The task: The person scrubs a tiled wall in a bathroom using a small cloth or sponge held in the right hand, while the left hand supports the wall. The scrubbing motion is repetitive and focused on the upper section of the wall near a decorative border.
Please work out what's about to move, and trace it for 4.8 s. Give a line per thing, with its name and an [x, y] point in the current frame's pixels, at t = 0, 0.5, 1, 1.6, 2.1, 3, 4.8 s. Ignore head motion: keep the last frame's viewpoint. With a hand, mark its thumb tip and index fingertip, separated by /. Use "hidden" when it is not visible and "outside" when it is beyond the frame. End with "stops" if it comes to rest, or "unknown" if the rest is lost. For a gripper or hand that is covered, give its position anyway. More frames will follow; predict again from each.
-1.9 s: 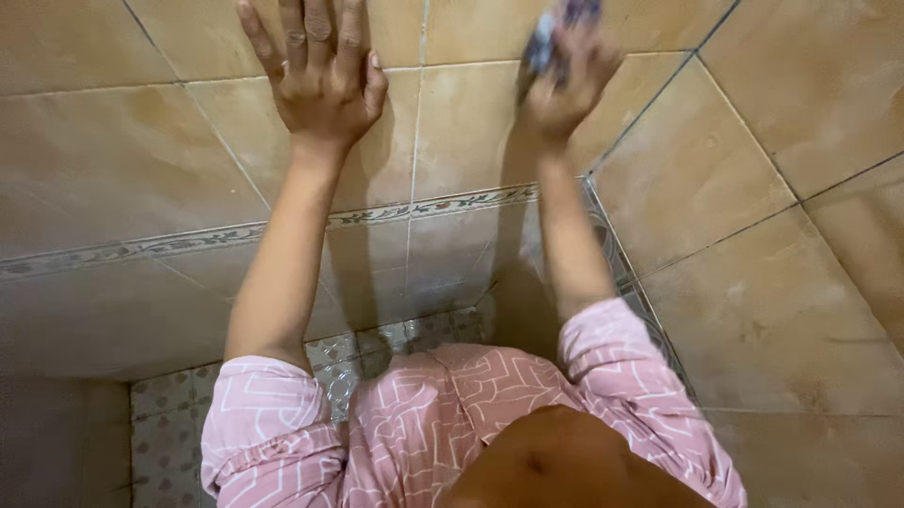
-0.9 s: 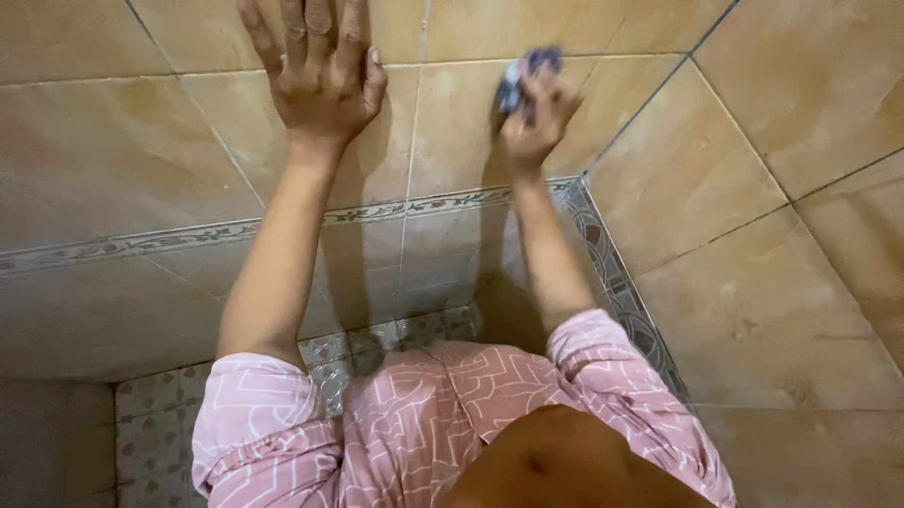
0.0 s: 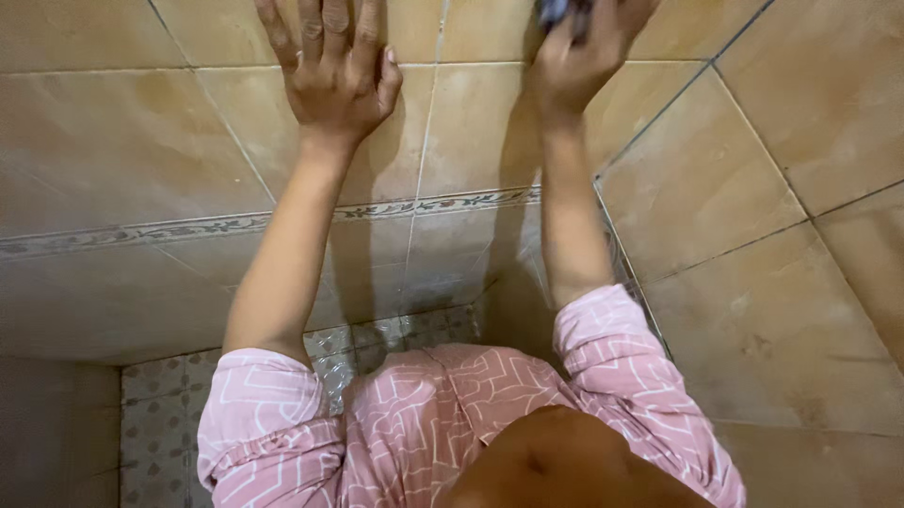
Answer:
small blue and white patterned cloth: [512, 122] [494, 144] [495, 113] [497, 67] [477, 82] [487, 31] [463, 45]
left hand: [373, 52]/outside [374, 52]/outside [376, 54]/outside [375, 55]/outside [371, 55]/outside [345, 87]/[329, 25] [231, 142]/[191, 103]

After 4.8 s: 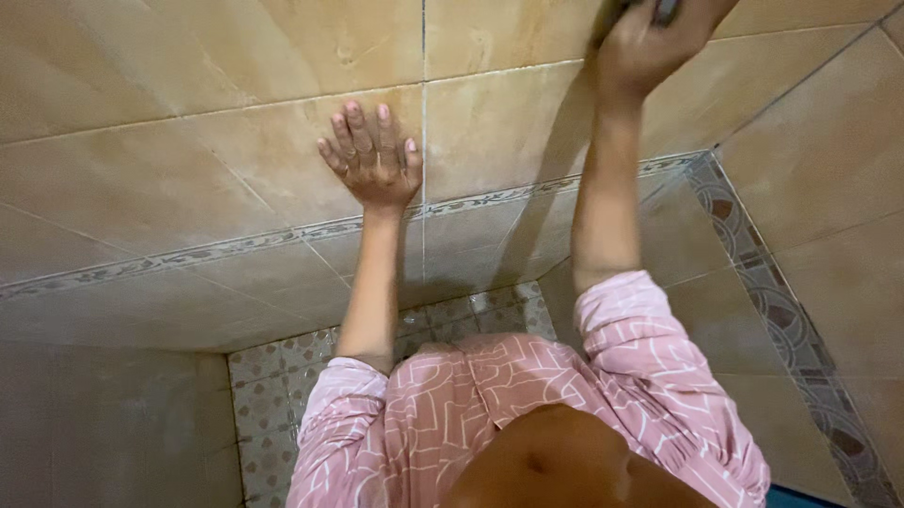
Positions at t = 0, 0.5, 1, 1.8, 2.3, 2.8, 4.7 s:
small blue and white patterned cloth: [653, 7] [555, 132] [606, 3] outside [514, 145] hidden outside
right hand: [645, 9]/outside [554, 131]/[558, 117] [604, 36]/[608, 15] outside [514, 148]/[511, 136] unknown

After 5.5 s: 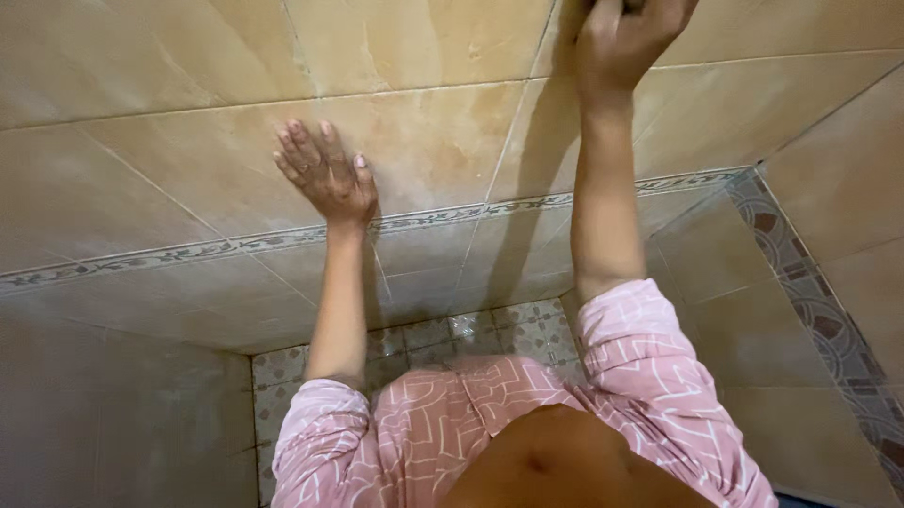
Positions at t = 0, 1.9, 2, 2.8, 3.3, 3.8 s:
small blue and white patterned cloth: [629, 4] hidden [524, 30] [473, 130] [451, 174] [467, 28]
left hand: [354, 154]/[323, 123] [355, 163]/[326, 132] [359, 167]/[330, 133] [360, 171]/[332, 139] [361, 171]/[332, 138] [366, 173]/[340, 141]

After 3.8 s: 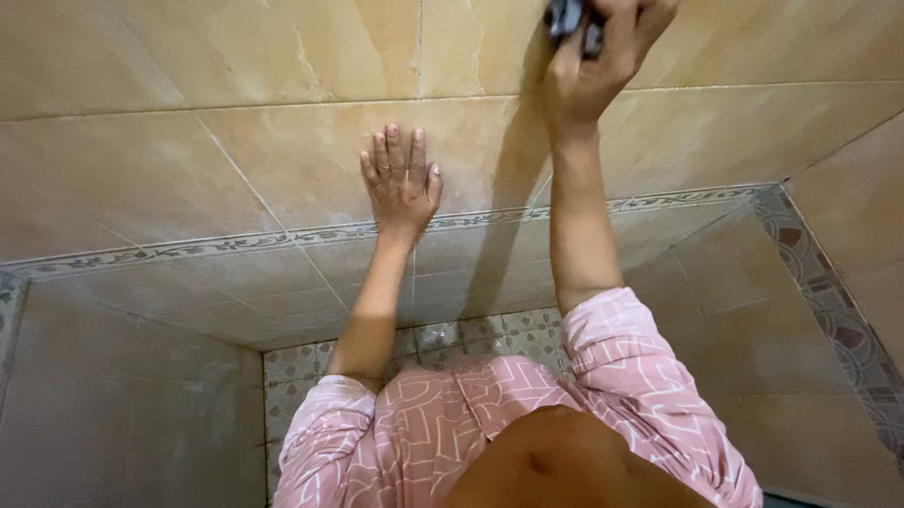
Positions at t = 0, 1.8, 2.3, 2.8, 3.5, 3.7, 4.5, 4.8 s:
small blue and white patterned cloth: [573, 20] [508, 43] [461, 176] [472, 49] [451, 53] [451, 49] [451, 30] [438, 128]
left hand: [434, 165]/[417, 131] [325, 129]/[312, 83] [324, 130]/[310, 83] [322, 131]/[310, 85] [320, 129]/[306, 83] [319, 130]/[306, 85] [329, 127]/[315, 80] [329, 128]/[316, 82]
right hand: [585, 23]/outside [519, 43]/[521, 23] [463, 180]/[458, 169] [485, 63]/[479, 46] [455, 72]/[451, 62] unknown

